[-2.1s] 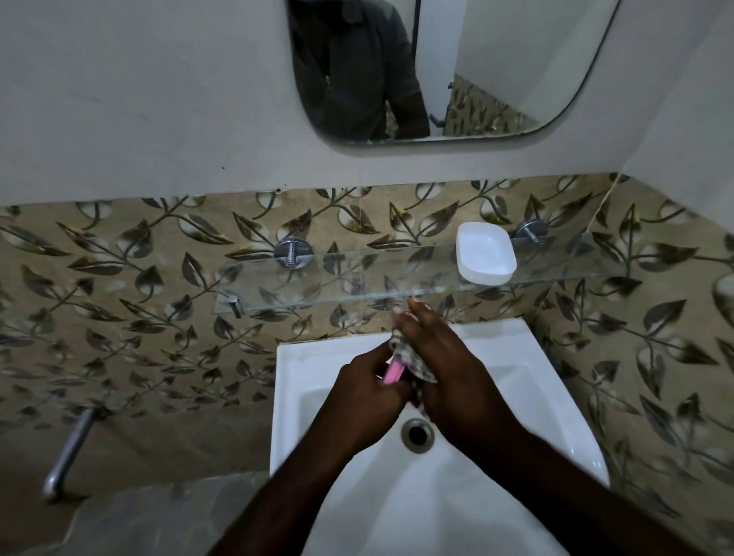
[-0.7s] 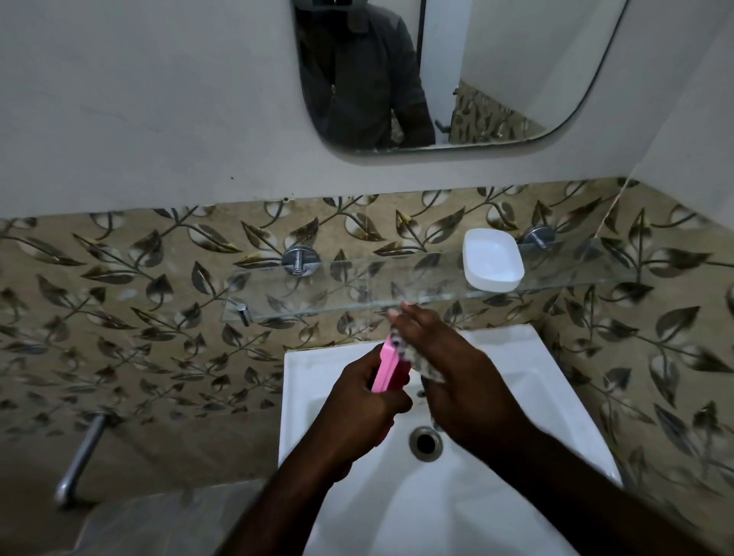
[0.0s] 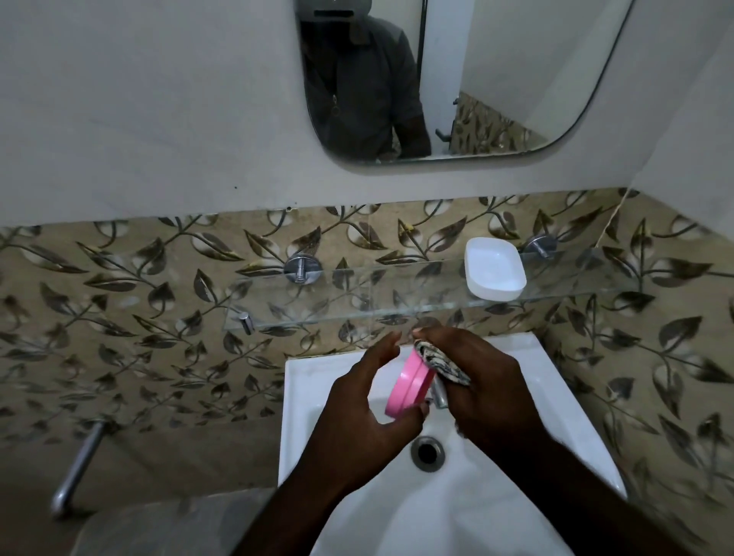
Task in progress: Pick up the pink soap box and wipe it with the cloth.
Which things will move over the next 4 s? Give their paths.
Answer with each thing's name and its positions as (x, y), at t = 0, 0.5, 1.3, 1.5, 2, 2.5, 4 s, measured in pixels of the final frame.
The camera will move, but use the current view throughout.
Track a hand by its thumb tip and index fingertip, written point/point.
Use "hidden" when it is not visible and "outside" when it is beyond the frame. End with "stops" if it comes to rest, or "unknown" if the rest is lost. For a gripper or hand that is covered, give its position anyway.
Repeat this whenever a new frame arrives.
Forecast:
pink soap box base: (408, 383) (400, 374) (395, 386) (378, 397) (377, 377) (394, 396) (367, 393)
striped checked cloth: (442, 367) (446, 396) (430, 368) (407, 394) (439, 444) (452, 398) (388, 395)
left hand: (427, 407)/(405, 333) (413, 385)/(423, 380) (394, 391)/(420, 360) (396, 387)/(414, 390) (399, 385)/(391, 350) (390, 388)/(400, 367) (374, 385)/(405, 370)
right hand: (446, 366)/(417, 328) (432, 356)/(423, 323) (433, 380)/(404, 318) (414, 388)/(381, 331) (415, 384)/(405, 354) (435, 372)/(401, 338) (396, 388)/(365, 327)

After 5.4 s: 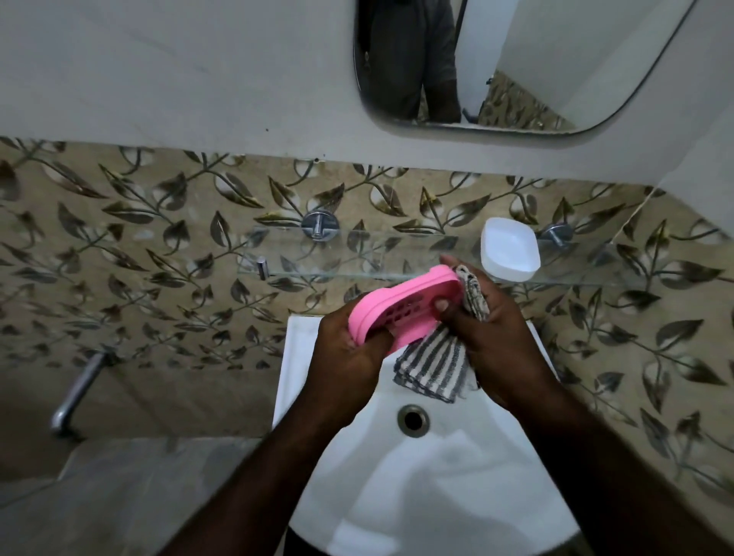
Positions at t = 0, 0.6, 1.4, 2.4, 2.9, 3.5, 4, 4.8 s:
pink soap box base: (404, 310) (385, 354) (379, 318) (410, 304) (393, 336) (371, 346) (369, 364) (376, 371)
striped checked cloth: (440, 350) (402, 335) (410, 390) (434, 386) (444, 357) (455, 359) (387, 368) (398, 346)
left hand: (391, 329)/(401, 294) (405, 345)/(410, 351) (384, 297)/(340, 251) (450, 332)/(371, 255) (409, 349)/(430, 327) (357, 333)/(402, 317) (370, 318)/(413, 334) (370, 314)/(413, 328)
right hand: (431, 303)/(435, 259) (420, 342)/(388, 289) (407, 336)/(411, 292) (433, 333)/(419, 316) (435, 315)/(439, 298) (437, 326)/(454, 305) (404, 380)/(377, 349) (408, 350)/(374, 324)

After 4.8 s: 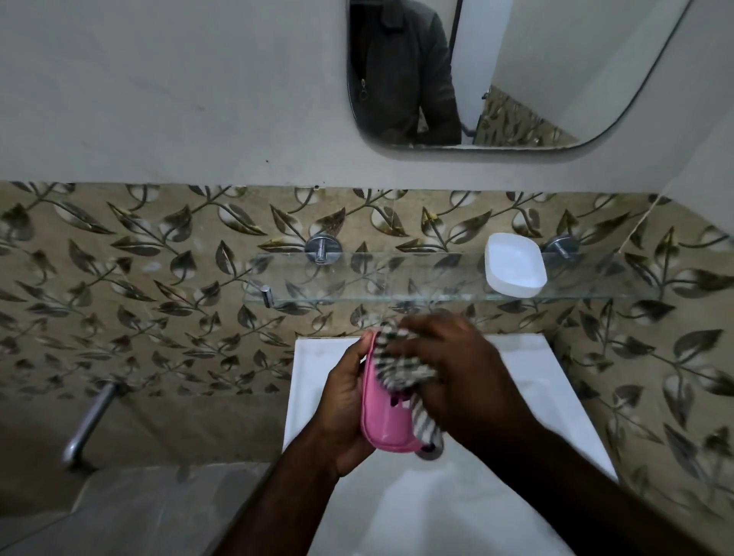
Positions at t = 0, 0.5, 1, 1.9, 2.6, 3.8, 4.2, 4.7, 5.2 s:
pink soap box base: (384, 399) (384, 387) (381, 368) (387, 372) (389, 357) (381, 352) (374, 349) (379, 337) (383, 344)
striped checked cloth: (405, 374) (388, 365) (401, 357) (408, 353) (434, 368) (416, 354) (398, 449) (403, 431) (470, 343)
left hand: (375, 340)/(420, 352) (368, 327)/(418, 343) (358, 320)/(415, 332) (370, 323)/(410, 321) (370, 318)/(417, 323) (351, 311)/(404, 315) (347, 314)/(389, 326) (348, 302)/(400, 313) (338, 310)/(394, 304)
right hand: (415, 378)/(379, 351) (408, 381)/(369, 358) (420, 371)/(395, 334) (397, 339)/(389, 303) (421, 316)/(423, 313) (424, 362)/(398, 328) (390, 407)/(376, 404) (401, 408)/(384, 394) (472, 300)/(475, 282)

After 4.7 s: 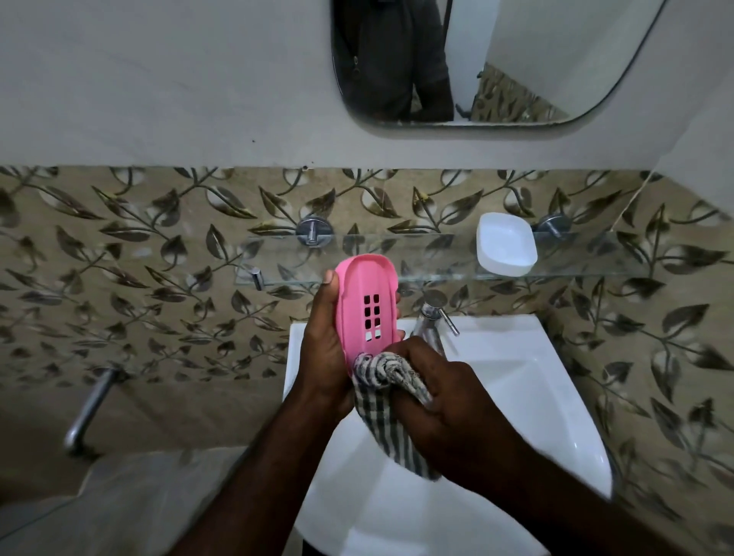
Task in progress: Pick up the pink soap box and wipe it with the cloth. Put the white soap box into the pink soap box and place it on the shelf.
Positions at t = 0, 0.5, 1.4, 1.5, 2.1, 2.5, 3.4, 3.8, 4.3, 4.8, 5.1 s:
pink soap box base: (368, 315) (373, 323) (351, 306) (357, 303) (379, 293) (368, 331) (390, 349) (391, 313) (437, 309) (407, 239) (415, 236)
striped checked cloth: (390, 405) (457, 319) (376, 382) (383, 391) (382, 358) (401, 362) (406, 329) (411, 395) (497, 326) (459, 246) (469, 244)
left hand: (336, 281)/(389, 292) (327, 289)/(384, 284) (309, 271)/(373, 276) (318, 269)/(382, 281) (346, 288)/(407, 306) (338, 294)/(388, 298) (373, 294)/(415, 302) (380, 285)/(394, 282) (428, 270)/(444, 279) (406, 191)/(409, 208) (417, 187)/(419, 210)
right hand: (389, 383)/(372, 369) (459, 277)/(462, 259) (398, 391)/(363, 353) (393, 384)/(363, 347) (380, 350)/(365, 321) (394, 347)/(389, 344) (418, 330)/(404, 292) (410, 374)/(408, 380) (498, 294)/(498, 284) (477, 235)/(492, 214) (483, 276)/(489, 235)

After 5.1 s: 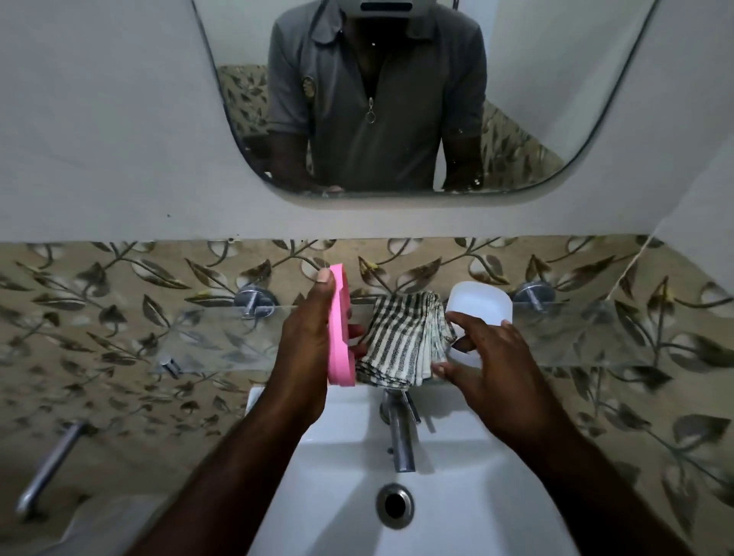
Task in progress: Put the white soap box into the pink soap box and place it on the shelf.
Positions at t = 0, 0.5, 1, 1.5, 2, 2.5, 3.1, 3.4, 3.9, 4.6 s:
pink soap box base: (339, 327) (354, 329) (365, 348) (369, 326) (352, 344) (337, 336) (283, 398) (259, 377) (286, 369) (277, 368)
white soap box lid: (478, 315) (546, 328) (417, 354) (393, 374) (383, 367) (361, 371) (285, 339) (270, 328) stops
left hand: (334, 274)/(353, 291) (362, 308)/(360, 310) (376, 308)/(391, 305) (362, 325)/(388, 314) (337, 337)/(366, 319) (324, 347)/(337, 334) (250, 310)/(289, 305) (212, 313)/(235, 309) (243, 325)/(245, 314) (363, 369)/(383, 347)
right hand: (434, 366)/(443, 316) (530, 331)/(528, 300) (445, 288)/(426, 290) (360, 344)/(382, 306) (352, 323)/(377, 288) (331, 325)/(350, 296) (240, 403)/(275, 301) (228, 388)/(255, 307) (236, 378)/(262, 308) (407, 386)/(386, 339)

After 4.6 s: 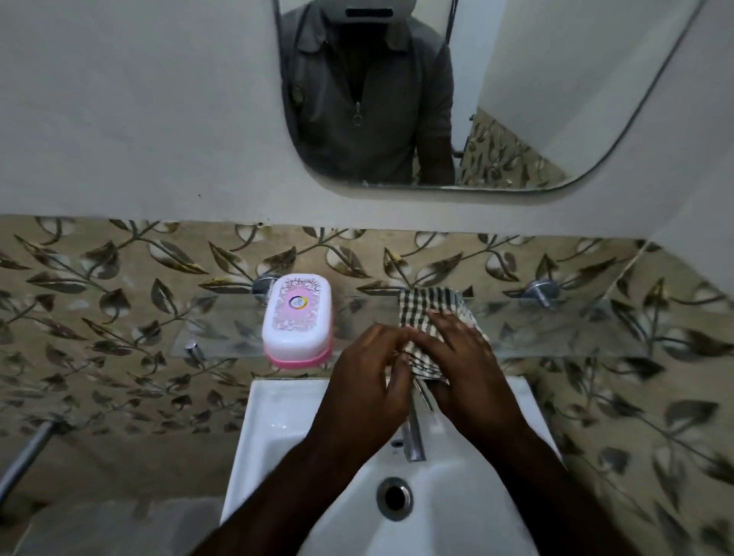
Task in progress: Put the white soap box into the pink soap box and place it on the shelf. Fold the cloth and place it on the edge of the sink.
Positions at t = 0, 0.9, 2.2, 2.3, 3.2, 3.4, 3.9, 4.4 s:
striped checked cloth: (436, 327) (531, 414) (539, 427) (542, 437) (543, 449) (534, 427) (504, 397) (504, 401)
left hand: (401, 354)/(420, 333) (507, 447)/(506, 420) (544, 443)/(540, 446) (543, 452)/(535, 419) (511, 439)/(499, 437) (505, 424)/(489, 405) (487, 426)/(493, 406) (487, 434)/(488, 399)
right hand: (432, 373)/(410, 329) (540, 397)/(513, 394) (520, 442)/(503, 425) (532, 435)/(509, 421) (559, 452)/(546, 442) (550, 424)/(554, 412) (502, 421)/(496, 404) (503, 426)/(503, 409)

